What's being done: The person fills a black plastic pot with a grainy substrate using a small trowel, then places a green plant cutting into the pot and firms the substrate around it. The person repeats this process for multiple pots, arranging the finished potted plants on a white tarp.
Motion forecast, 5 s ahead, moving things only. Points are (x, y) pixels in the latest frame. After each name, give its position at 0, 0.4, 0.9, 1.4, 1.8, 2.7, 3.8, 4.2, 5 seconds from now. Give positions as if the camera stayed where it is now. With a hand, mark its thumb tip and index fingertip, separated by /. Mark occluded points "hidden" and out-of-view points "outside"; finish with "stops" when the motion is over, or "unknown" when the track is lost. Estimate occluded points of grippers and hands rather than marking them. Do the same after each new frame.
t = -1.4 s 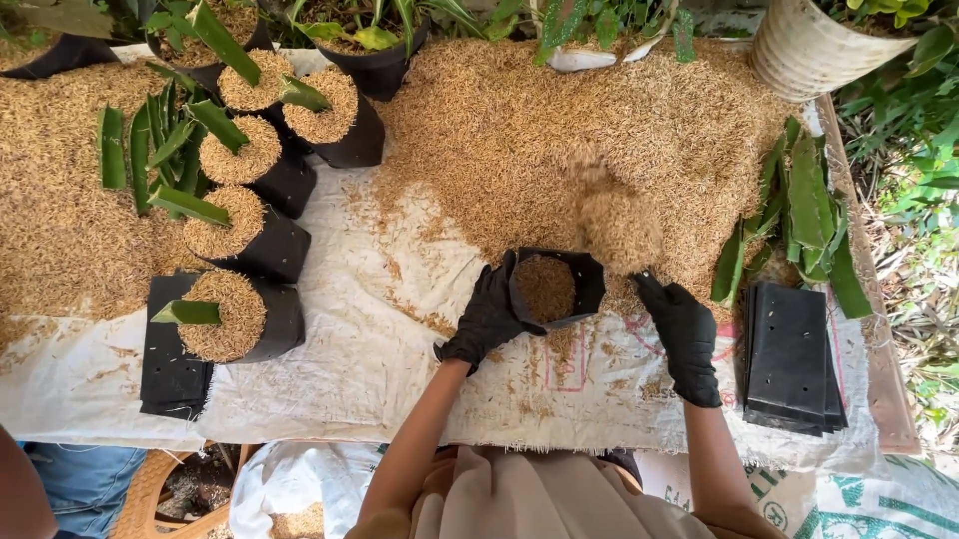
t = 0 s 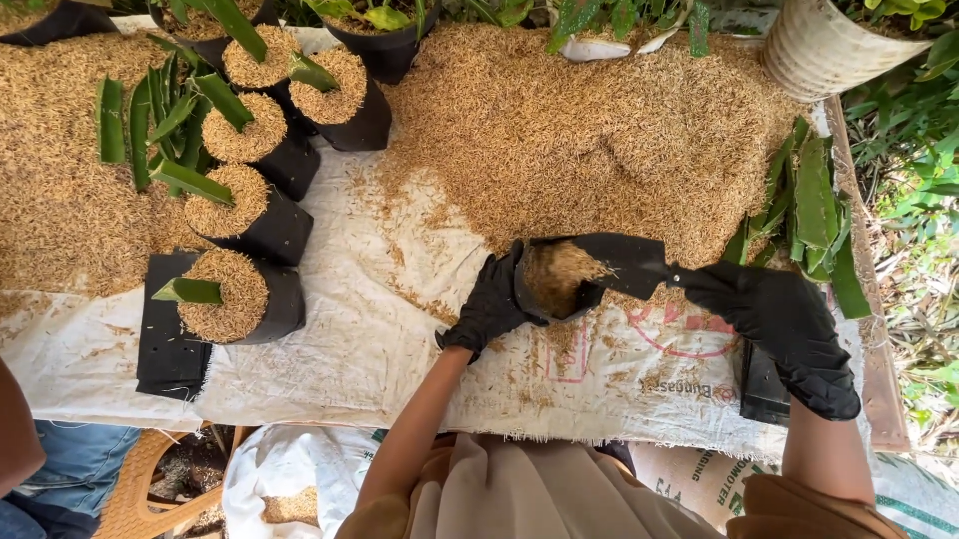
small black trowel: (647, 269) (590, 286) (580, 258) (580, 264) (579, 269) (592, 277) (576, 298) (665, 306) (634, 272)
left hand: (550, 324)/(518, 242) (549, 325)/(524, 250) (547, 325)/(523, 251) (547, 319)/(524, 253) (521, 319)/(490, 253) (493, 295)/(495, 251) (523, 293)/(509, 259) (512, 284)/(514, 254) (540, 282)/(525, 252)
right hand: (711, 295)/(709, 267) (628, 304)/(633, 289) (639, 279)/(621, 256) (638, 286)/(620, 268) (632, 286)/(614, 267) (653, 292)/(622, 273) (619, 312)/(611, 289) (710, 361)/(708, 343) (631, 279)/(639, 270)

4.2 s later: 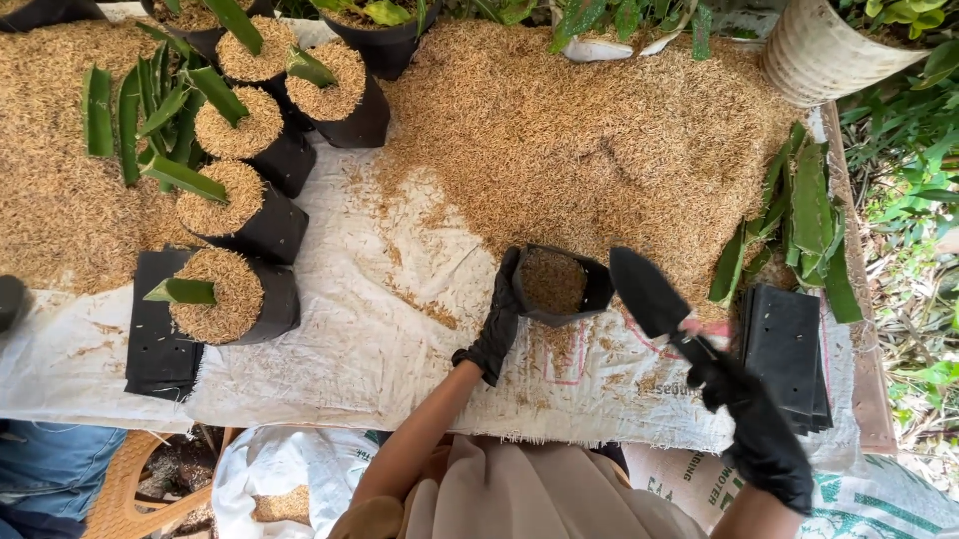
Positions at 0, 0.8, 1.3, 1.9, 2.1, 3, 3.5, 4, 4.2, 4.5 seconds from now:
small black trowel: (662, 310) (630, 274) (654, 268) (648, 301) (615, 285) (632, 282) (606, 289) (594, 294) (600, 272) (602, 266)
left hand: (509, 286)/(510, 255) (537, 284)/(521, 254) (526, 267)/(505, 247) (512, 286)/(514, 251) (517, 289)/(514, 251) (512, 286)/(517, 253) (508, 288)/(505, 256) (517, 310)/(503, 276) (514, 307)/(505, 275) (541, 328)/(533, 289)
right hand: (707, 364)/(705, 347) (628, 282)/(635, 273) (662, 290)/(676, 278) (701, 333)/(685, 296) (686, 293)/(645, 277) (690, 312)/(680, 271) (676, 303)/(648, 278) (668, 303)/(635, 285) (667, 293)/(644, 272) (657, 296)/(657, 281)

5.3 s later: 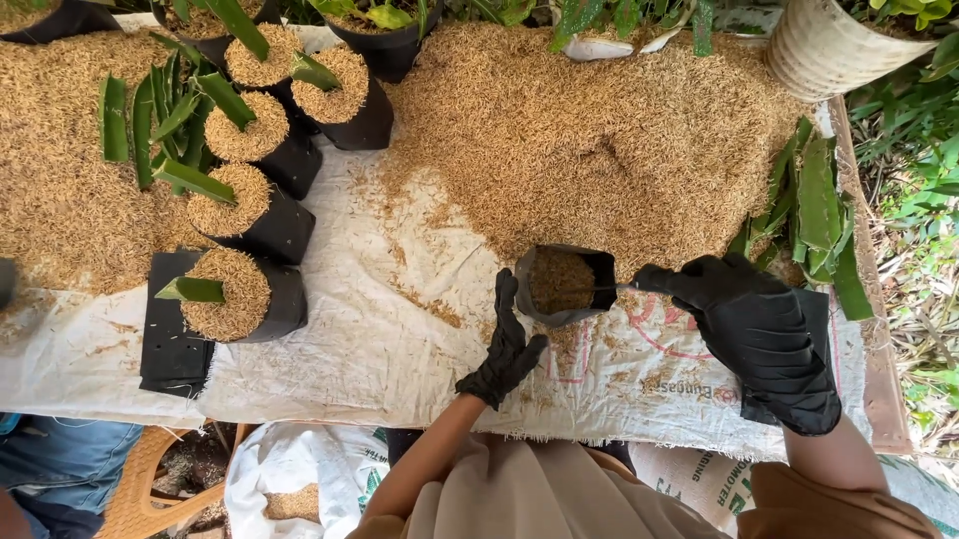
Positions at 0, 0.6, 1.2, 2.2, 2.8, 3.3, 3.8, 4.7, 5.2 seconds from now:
small black trowel: (611, 286) (584, 257) (597, 252) (632, 272) (635, 268) (635, 268) (633, 278) (613, 281) (650, 240)
left hand: (543, 336)/(510, 281) (566, 297)/(516, 259) (579, 297)/(512, 251) (516, 289)/(510, 249) (518, 275)/(519, 235) (517, 271)/(527, 236) (548, 329)/(541, 282) (573, 326)/(582, 300) (561, 351)/(540, 285)
right hand: (702, 293)/(639, 269) (647, 282)/(610, 255) (666, 276)/(623, 250) (657, 297)/(666, 298) (639, 252)/(626, 228) (607, 257)/(619, 236) (640, 309)/(655, 308) (629, 293)/(636, 290) (660, 258)/(674, 245)

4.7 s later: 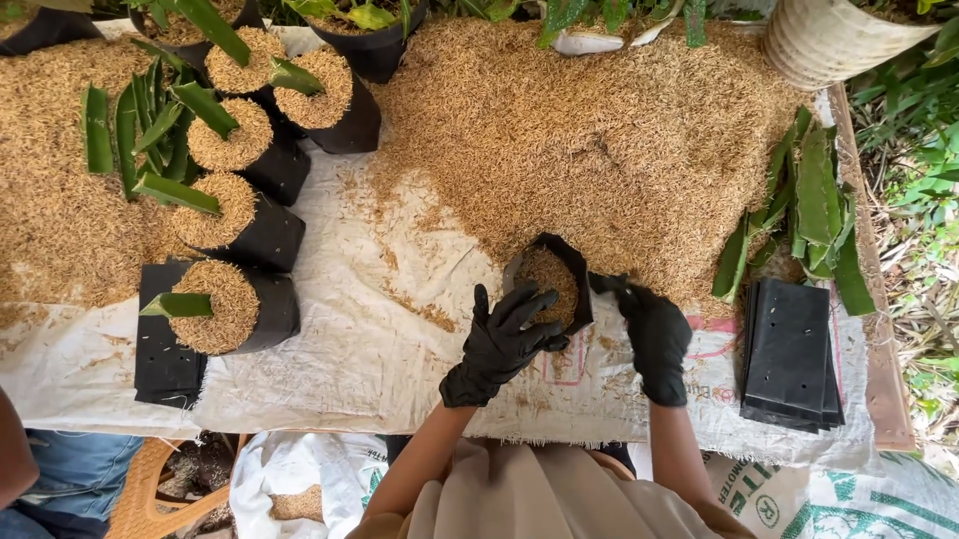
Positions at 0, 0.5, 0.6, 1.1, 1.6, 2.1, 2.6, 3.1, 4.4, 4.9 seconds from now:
small black trowel: (602, 281) (638, 239) (652, 240) (644, 284) (608, 287) (634, 279) (593, 270) (582, 272) (580, 298) (573, 315)
left hand: (559, 332)/(567, 305) (549, 356)/(526, 289) (562, 350)/(512, 275) (557, 338)/(509, 257) (557, 336)/(515, 261) (552, 343)/(502, 263) (555, 338)/(501, 263) (551, 342)/(500, 264) (548, 353)/(498, 265) (551, 354)/(499, 266)
right hand: (618, 294)/(626, 290) (649, 257)/(663, 244) (667, 257)/(677, 242) (681, 309)/(675, 275) (648, 299)/(649, 270) (682, 295)/(674, 265) (640, 291)/(644, 279) (679, 279)/(616, 254) (696, 293)/(628, 271) (674, 291)/(608, 285)

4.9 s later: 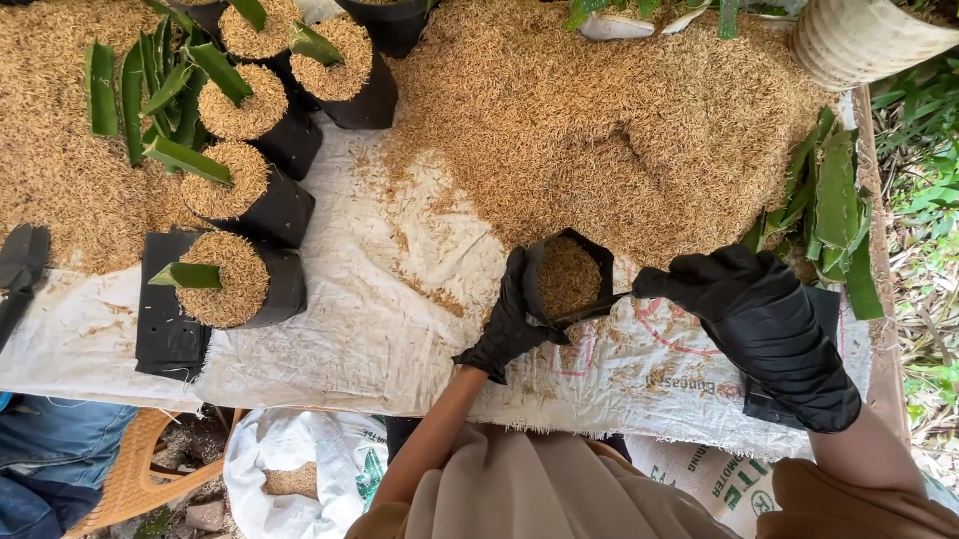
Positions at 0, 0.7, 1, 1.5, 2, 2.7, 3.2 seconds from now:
small black trowel: (599, 305) (604, 288) (606, 270) (596, 240) (668, 306) (610, 226) (679, 235)
right hand: (704, 287)/(638, 277) (709, 279)/(637, 260) (706, 261)/(640, 243) (666, 247)/(638, 221) (689, 340)/(695, 325) (621, 243)/(625, 230) (719, 278)/(720, 248)

